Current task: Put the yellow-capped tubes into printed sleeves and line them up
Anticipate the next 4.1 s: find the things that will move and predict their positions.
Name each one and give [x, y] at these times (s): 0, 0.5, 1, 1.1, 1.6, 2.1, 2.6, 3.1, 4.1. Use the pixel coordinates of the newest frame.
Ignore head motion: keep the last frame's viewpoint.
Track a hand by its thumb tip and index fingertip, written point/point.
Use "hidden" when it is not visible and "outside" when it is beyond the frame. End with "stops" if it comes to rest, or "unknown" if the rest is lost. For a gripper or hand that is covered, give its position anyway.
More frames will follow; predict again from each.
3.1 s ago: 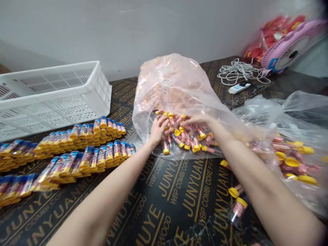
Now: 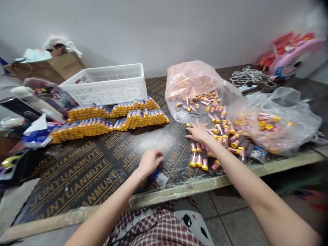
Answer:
yellow-capped tube: hidden [191, 129] [175, 148] [171, 156] [166, 164] [154, 168] [159, 177] [160, 178] [155, 151]
blue printed sleeve: [159, 178] [156, 174] [151, 170] [146, 166] [144, 162] [143, 162] [156, 174] [157, 174] [156, 149]
left hand: [167, 159]/[167, 158] [151, 172]/[150, 175] [149, 170]/[147, 172] [148, 167]/[145, 169] [141, 158]/[143, 162] [144, 159]/[146, 161] [160, 173]/[161, 172] [162, 174]/[162, 174] [157, 146]/[151, 143]
right hand: [185, 135]/[185, 129] [189, 130]/[187, 126] [174, 147]/[170, 142] [172, 157]/[170, 154] [169, 173]/[168, 165] [165, 178]/[158, 173] [165, 185]/[157, 162] [166, 188]/[158, 161] [254, 154]/[259, 139]

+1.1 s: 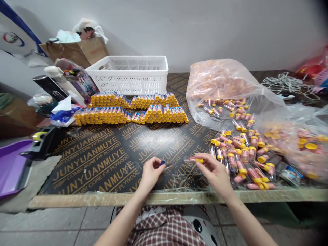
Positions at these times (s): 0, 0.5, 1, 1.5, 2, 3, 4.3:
yellow-capped tube: [194, 160] [188, 167] [175, 168] [180, 180] [182, 180] [174, 151] [176, 151]
blue printed sleeve: [166, 164] [167, 161] [166, 160] [180, 176] [181, 176] [178, 149] [176, 150]
stack of flat printed sleeves: [291, 176] [291, 176] [291, 176] [291, 176] [291, 176] [293, 174] [191, 193]
left hand: [167, 166]/[164, 167] [164, 156]/[163, 160] [167, 157]/[167, 159] [186, 176]/[183, 175] [187, 178]/[184, 177] [180, 146]/[171, 142] [198, 190]/[190, 185]
right hand: [198, 162]/[194, 157] [194, 178]/[194, 169] [187, 181]/[181, 175] [187, 189]/[183, 164] [188, 193]/[185, 163] [293, 176]/[302, 160] [196, 190]/[193, 193]

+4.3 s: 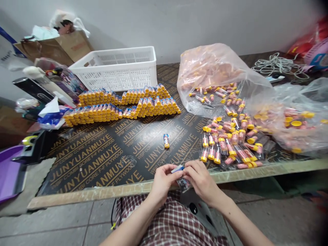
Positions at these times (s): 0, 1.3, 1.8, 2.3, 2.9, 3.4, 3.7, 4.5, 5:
yellow-capped tube: [167, 141] [167, 141] [169, 145] [172, 149] [176, 150] [175, 151] [174, 145] [178, 133] [178, 133]
blue printed sleeve: [167, 139] [167, 139] [168, 143] [172, 147] [175, 148] [175, 149] [174, 143] [178, 132] [178, 132]
stack of flat printed sleeves: [181, 177] [158, 161] [161, 163] stops
blue printed sleeve: hidden hidden hidden hidden hidden hidden hidden [164, 161] [159, 155]
left hand: [185, 172]/[181, 170] [155, 152]/[152, 150] [163, 139]/[167, 143] [174, 145]/[175, 148] [177, 145]/[177, 147] [178, 146]/[177, 148] [169, 144]/[169, 145] [165, 159]/[161, 160] [160, 152]/[156, 150]
right hand: [186, 173]/[183, 176] [178, 151]/[175, 130] [173, 152]/[166, 129] [175, 158]/[174, 135] [179, 159]/[177, 136] [178, 161]/[178, 137] [179, 152]/[175, 131] [198, 155]/[200, 147] [198, 154]/[194, 148]

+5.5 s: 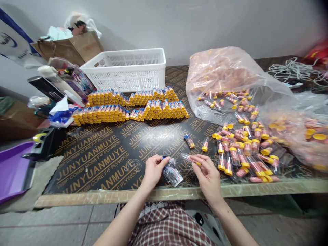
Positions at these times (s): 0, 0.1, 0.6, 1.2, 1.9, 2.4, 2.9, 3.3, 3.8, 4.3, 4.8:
yellow-capped tube: [191, 159] [191, 162] [182, 174] [183, 159] [178, 168] [183, 174] [182, 171] [171, 153] [167, 147] stops
blue printed sleeve: [170, 163] [171, 164] [164, 155] [165, 154] [177, 163] [182, 170] [181, 169] [170, 151] [166, 145] stops
yellow-capped tube: [206, 145] [206, 145] [206, 145] [206, 145] [206, 145] [206, 145] [206, 145] [210, 146] [213, 147] [215, 148] [215, 157]
blue printed sleeve: hidden hidden hidden hidden hidden hidden hidden hidden hidden [177, 160] [169, 158]
left hand: [170, 158]/[165, 168] [171, 162]/[168, 170] [162, 150]/[160, 151] [163, 148]/[162, 153] [181, 163]/[178, 160] [186, 169]/[185, 170] [187, 168]/[185, 168] [176, 151]/[169, 149] [172, 147]/[169, 144] [174, 158]/[171, 157] [165, 155]/[164, 156]
right hand: [194, 163]/[190, 158] [193, 165]/[188, 162] [184, 175]/[178, 174] [189, 170]/[185, 160] [185, 176]/[184, 155] [188, 185]/[185, 156] [188, 184]/[186, 153] [195, 159]/[198, 140] [200, 154]/[197, 155] [211, 149]/[215, 143] [213, 156]/[214, 152]

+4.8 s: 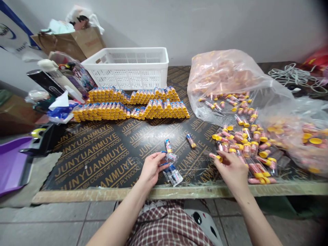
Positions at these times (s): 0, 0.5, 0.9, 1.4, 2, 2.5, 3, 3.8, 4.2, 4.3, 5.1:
yellow-capped tube: [191, 141] [191, 141] [191, 141] [191, 141] [190, 140] [173, 146] stops
blue printed sleeve: [191, 139] [191, 139] [191, 139] [191, 139] [190, 138] [172, 144] stops
yellow-capped tube: [215, 157] [185, 165] [176, 168] [181, 175] [164, 148] stops
blue printed sleeve: [170, 157] [167, 158] [170, 161] [180, 172] [163, 146] stops
yellow-capped tube: hidden hidden hidden [222, 163] [222, 163] [222, 163] [222, 162] [199, 160] [189, 163] [189, 163] [179, 168]
blue printed sleeve: hidden hidden hidden hidden hidden hidden [169, 168] [169, 162] [169, 157] stops
left hand: [166, 154]/[165, 155] [163, 151]/[162, 157] [173, 158]/[170, 155] [185, 170]/[183, 170] [171, 147]/[164, 145] [167, 142]/[162, 141] [170, 168]/[166, 167] [169, 160]/[162, 161] [168, 154]/[165, 154] [166, 153]/[164, 154] [163, 152]/[162, 156]
right hand: [213, 156]/[214, 153] [191, 176]/[189, 166] [186, 177]/[180, 166] [186, 187]/[183, 159] [190, 146]/[193, 133] [171, 145]/[170, 142] [213, 161]/[219, 153] [205, 168]/[203, 161] [196, 174]/[193, 165] [196, 175]/[193, 165] [189, 181]/[182, 171]

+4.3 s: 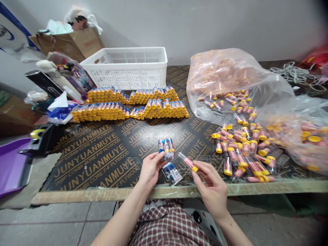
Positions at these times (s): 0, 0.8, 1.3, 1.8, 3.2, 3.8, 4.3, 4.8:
yellow-capped tube: [188, 162] [178, 168] [179, 165] [175, 169] [174, 167] [180, 178] [180, 177] [173, 166]
blue printed sleeve: [168, 156] [166, 157] [165, 156] [161, 156] [166, 159] [179, 174] [179, 173] [172, 164]
left hand: [166, 152]/[163, 154] [163, 151]/[162, 156] [161, 151]/[159, 157] [164, 152]/[161, 155] [171, 159]/[166, 153] [185, 173]/[183, 173] [185, 172]/[184, 172] [176, 160]/[172, 160]
right hand: [195, 174]/[192, 164] [188, 181]/[181, 170] [190, 179]/[183, 168] [186, 181]/[179, 171] [186, 180]/[179, 170] [186, 190]/[181, 160] [186, 190]/[183, 159] [182, 182]/[186, 152]

